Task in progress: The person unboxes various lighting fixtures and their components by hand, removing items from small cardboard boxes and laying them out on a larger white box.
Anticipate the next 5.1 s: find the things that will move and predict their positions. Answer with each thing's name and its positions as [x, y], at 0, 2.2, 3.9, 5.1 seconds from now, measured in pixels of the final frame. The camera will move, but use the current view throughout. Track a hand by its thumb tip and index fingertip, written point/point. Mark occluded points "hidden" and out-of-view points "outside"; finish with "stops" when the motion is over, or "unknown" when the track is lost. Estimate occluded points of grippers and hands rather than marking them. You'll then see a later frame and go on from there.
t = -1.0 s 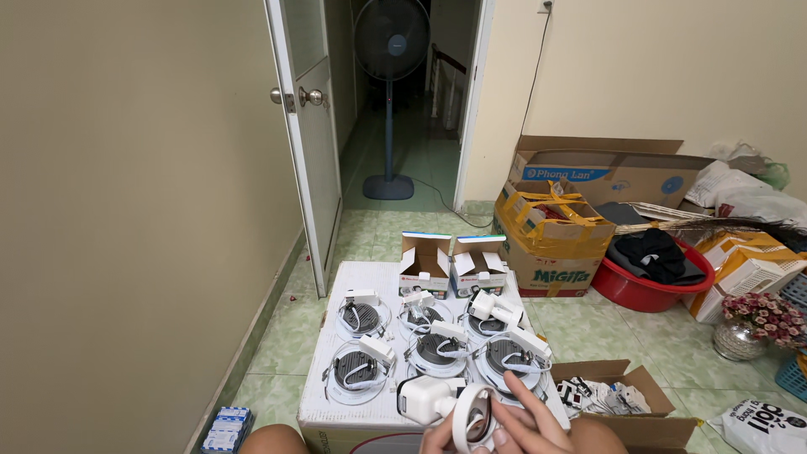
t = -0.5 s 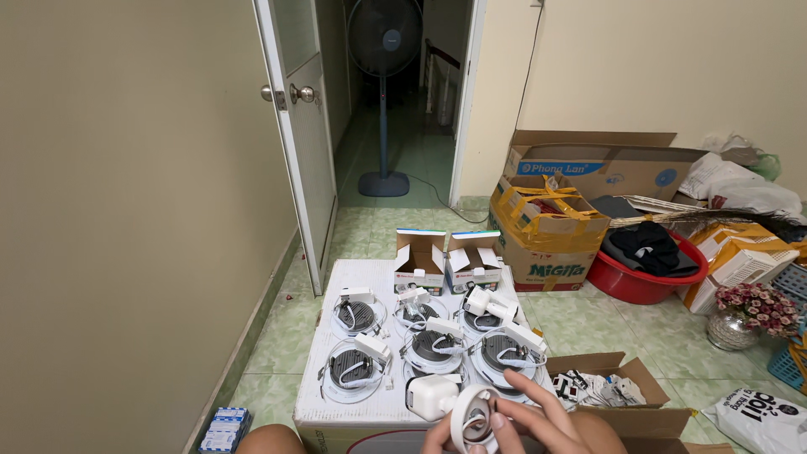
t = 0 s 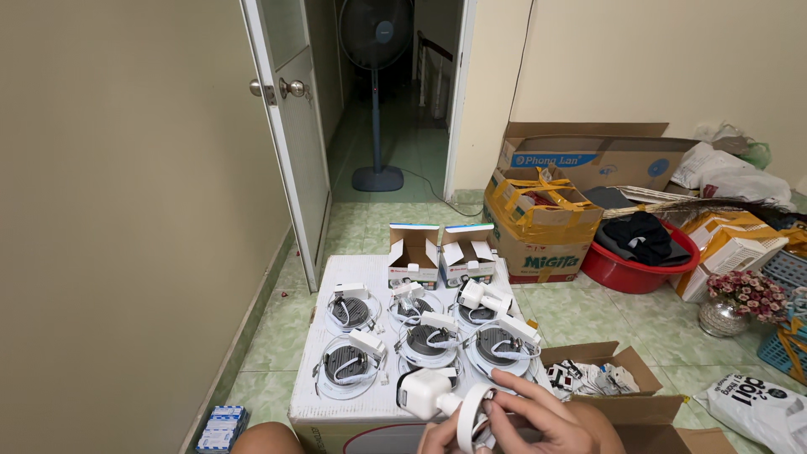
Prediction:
white motion sensor with black face: [446, 402] [451, 411] [464, 275] [445, 281]
left hand: [488, 443]/[468, 406] [479, 448]/[464, 418] [450, 297]/[456, 296] [440, 291]/[440, 249]
right hand: [490, 398]/[492, 397] [496, 417]/[478, 402] [468, 296]/[455, 284] [438, 301]/[444, 265]

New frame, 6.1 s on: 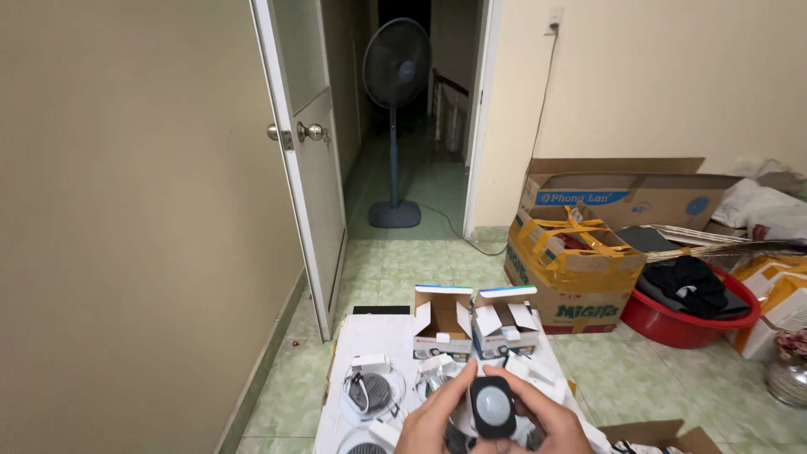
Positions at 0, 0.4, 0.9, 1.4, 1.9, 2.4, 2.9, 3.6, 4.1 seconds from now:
white motion sensor with black face: [489, 406] outside [510, 440] outside outside [538, 449] [535, 446] [521, 446] outside
left hand: [496, 436]/[478, 358] outside/[478, 398] outside/[496, 388] outside/[539, 434] outside/[514, 403] outside/[522, 414] outside/[513, 407] outside/[501, 404] outside/[507, 408]
right hand: [489, 439]/[486, 368] outside/[490, 395] outside/[503, 387] outside/[531, 415] outside/[531, 397] outside/[529, 391] outside/[525, 392] outside/[523, 393] outside/[515, 404]

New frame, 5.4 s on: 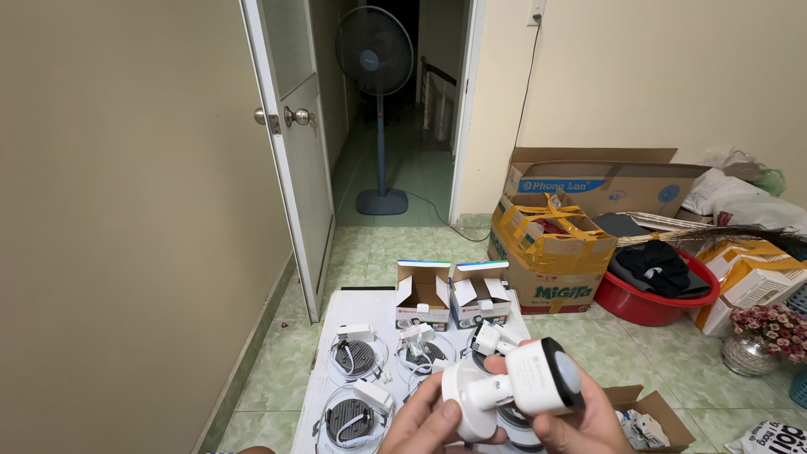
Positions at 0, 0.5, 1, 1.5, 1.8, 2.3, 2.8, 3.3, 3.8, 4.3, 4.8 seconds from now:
white motion sensor with black face: [514, 386] [495, 382] [495, 387] [500, 386] [497, 395] [494, 395] [501, 392] [499, 400] stops
left hand: [455, 403]/[466, 370] [457, 412]/[437, 355] [460, 417]/[436, 349] [461, 425]/[432, 348] [462, 424]/[436, 346] [469, 429]/[438, 350] [469, 434]/[438, 350] [471, 432]/[444, 352] [475, 439]/[447, 357] [469, 432]/[434, 348] [473, 436]/[444, 356]
right hand: [536, 419]/[519, 347] [543, 410]/[530, 356] [533, 403]/[523, 358] [533, 418]/[531, 356] [527, 433]/[530, 368] [543, 397]/[516, 360] [541, 424]/[530, 357] [537, 443]/[529, 361] [539, 408]/[520, 365] [534, 429]/[528, 364] [532, 438]/[523, 363]

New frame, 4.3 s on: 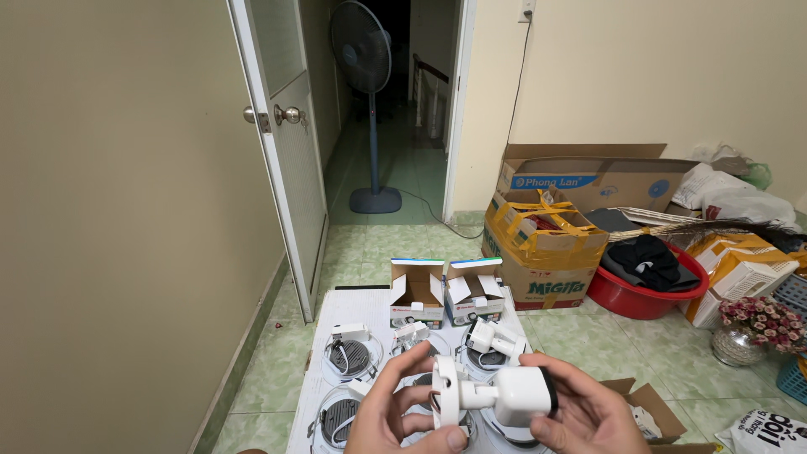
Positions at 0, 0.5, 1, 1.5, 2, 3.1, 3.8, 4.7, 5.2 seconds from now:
white motion sensor with black face: [494, 396] [492, 399] [489, 403] [492, 400] [492, 405] [506, 411] [520, 429] [524, 424] [534, 429]
left hand: [464, 431]/[429, 347] [468, 434]/[438, 355] [471, 440]/[443, 360] [468, 440]/[435, 353] [469, 451]/[437, 359] [510, 440]/[487, 350] [490, 439]/[512, 382] [510, 450]/[512, 370] [530, 451]/[534, 383]
right hand: [529, 425]/[523, 361] [527, 435]/[518, 360] [526, 411]/[504, 371] [527, 441]/[519, 361] [526, 445]/[516, 365] [505, 417]/[508, 375] outside/[510, 387] unknown

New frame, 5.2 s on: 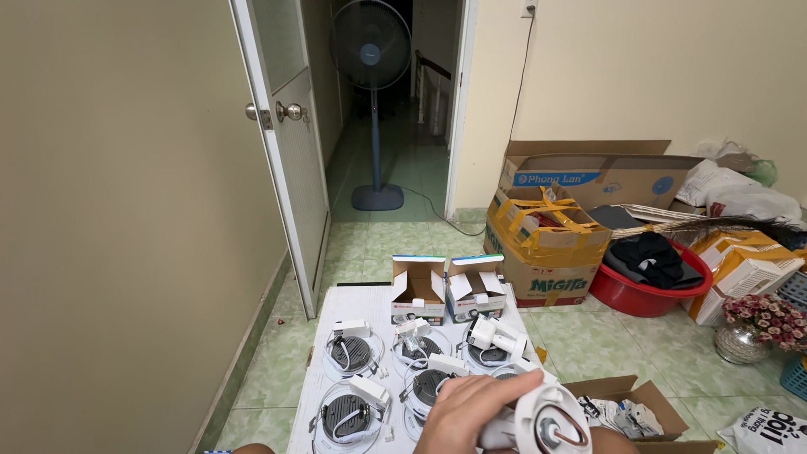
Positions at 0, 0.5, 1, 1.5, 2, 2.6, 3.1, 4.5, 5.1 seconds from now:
white motion sensor with black face: [540, 424] [503, 397] [491, 388] [492, 413] [499, 420] [482, 416] [478, 373] [410, 281] [404, 283]
left hand: [535, 445]/[539, 377] [524, 442]/[487, 344] [505, 428]/[472, 338] outside/[473, 365] [465, 393]/[465, 374] outside/[469, 371] [442, 349]/[449, 353] [409, 299]/[395, 287] [384, 301]/[378, 282]

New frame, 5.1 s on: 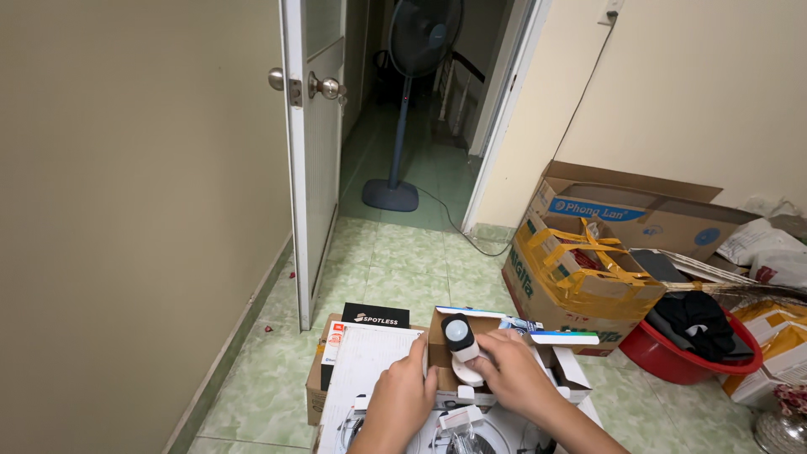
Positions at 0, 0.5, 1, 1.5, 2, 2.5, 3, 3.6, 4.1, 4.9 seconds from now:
white motion sensor with black face: [463, 348] [453, 365] [449, 379] [449, 378] [468, 382] stops
small clear bag of screws: [463, 438] [463, 438] [463, 438] [463, 438] [463, 438] [459, 442] outside outside outside outside
left hand: [434, 370]/[426, 337] [425, 376]/[420, 332] [426, 376]/[419, 334] [427, 375]/[421, 332] [430, 370]/[419, 333] [432, 450]/[418, 420] outside outside outside outside
right hand: [467, 360]/[468, 358] [470, 376]/[476, 371] [479, 375]/[473, 381] [476, 372]/[479, 382] [479, 420]/[484, 430] [460, 445]/[470, 443] outside outside outside outside

